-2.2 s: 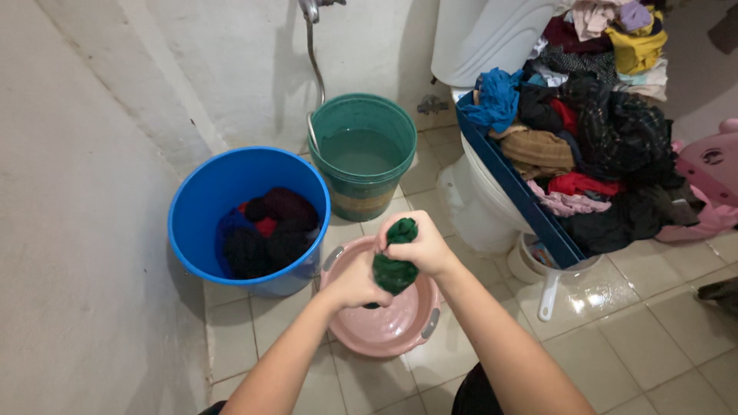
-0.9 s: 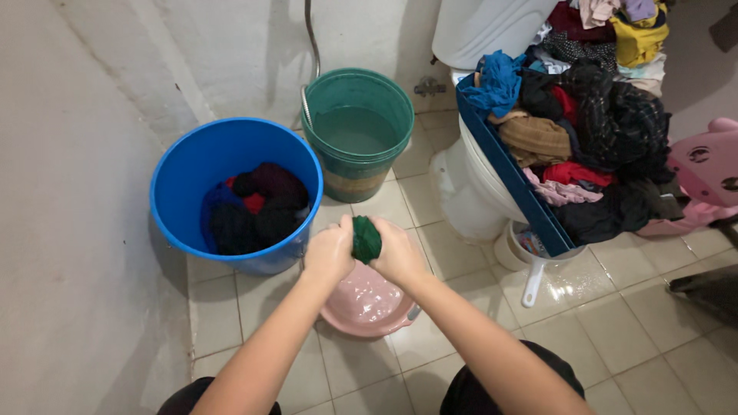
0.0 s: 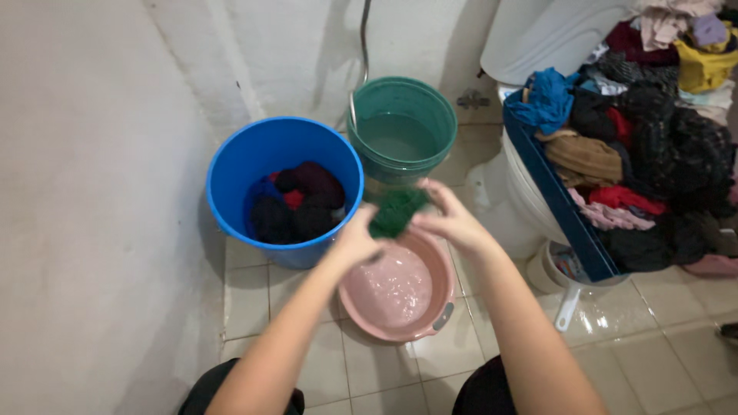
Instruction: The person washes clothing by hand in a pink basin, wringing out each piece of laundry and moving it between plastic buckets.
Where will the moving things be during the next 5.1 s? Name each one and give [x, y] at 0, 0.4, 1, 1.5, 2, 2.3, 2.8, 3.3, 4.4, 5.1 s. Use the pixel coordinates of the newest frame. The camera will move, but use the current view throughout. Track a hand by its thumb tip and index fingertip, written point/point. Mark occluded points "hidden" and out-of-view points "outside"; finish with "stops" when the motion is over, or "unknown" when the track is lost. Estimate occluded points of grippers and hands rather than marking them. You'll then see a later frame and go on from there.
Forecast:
dark green garment: [395, 213] [255, 194] [257, 207] stops
bright blue garment: [545, 100] [545, 100] [545, 100] [545, 100] [515, 117] [466, 189] [400, 231] [406, 238] [393, 218] [394, 252]
left hand: [396, 243]/[384, 205] [276, 208]/[250, 173] [502, 188]/[510, 159] [544, 130]/[558, 91] [510, 120]/[507, 113] [453, 181]/[456, 171] [372, 229]/[361, 209] [399, 243]/[391, 226] [370, 198]/[390, 203] [398, 223]/[383, 224]
right hand: [418, 225]/[415, 190] [398, 226]/[400, 191] [546, 218]/[575, 184] [535, 218]/[560, 183] [527, 206]/[564, 166] [470, 213]/[511, 167] [443, 227]/[431, 204] [436, 231]/[427, 200] [405, 241]/[401, 198] [407, 262]/[382, 246]

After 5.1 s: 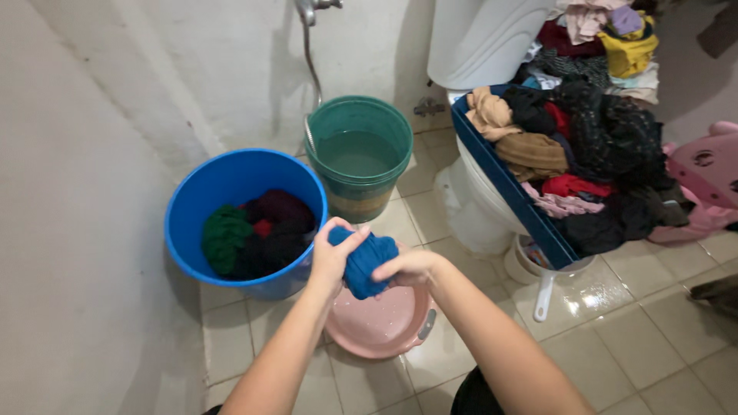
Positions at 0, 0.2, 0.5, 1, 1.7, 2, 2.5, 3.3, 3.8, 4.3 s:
bright blue garment: [368, 262] [363, 268] [358, 265] [374, 253] [319, 242] [287, 252] [241, 265] [227, 288] [225, 281] [246, 288]
left hand: [366, 233]/[351, 236] [366, 239]/[355, 246] [357, 242]/[349, 247] [373, 230]/[360, 236] [303, 198]/[305, 218] [272, 207]/[278, 230] [187, 234]/[213, 212] [211, 284]/[209, 244] [201, 307]/[215, 265] [221, 293]/[236, 274]
right hand: [378, 271]/[356, 257] [362, 303]/[351, 272] [352, 290]/[357, 270] [385, 256]/[368, 232] [351, 206]/[312, 217] [286, 280]/[270, 248] [246, 272]/[232, 269] [248, 259]/[215, 278] [238, 304]/[236, 252] [268, 270]/[235, 268]

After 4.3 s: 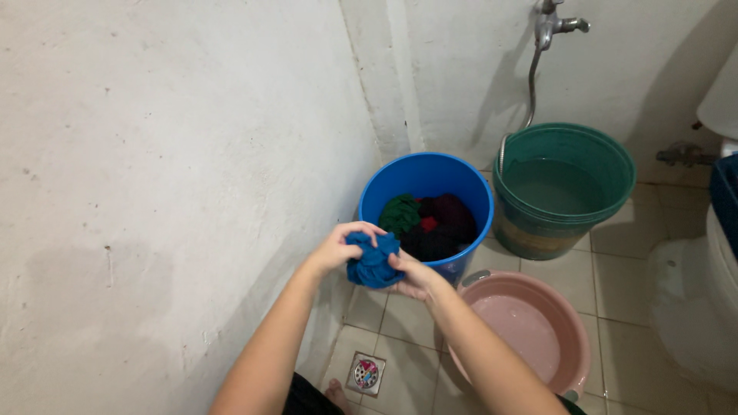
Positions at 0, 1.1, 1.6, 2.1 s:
bright blue garment: [374, 259] [377, 244] [377, 251] [358, 237]
left hand: [357, 254]/[372, 245] [375, 224]/[369, 227] [361, 264]/[359, 233] [281, 232]/[288, 225]
right hand: [395, 254]/[376, 242] [383, 233]/[375, 231] [396, 214]/[371, 213] [442, 204]/[436, 207]

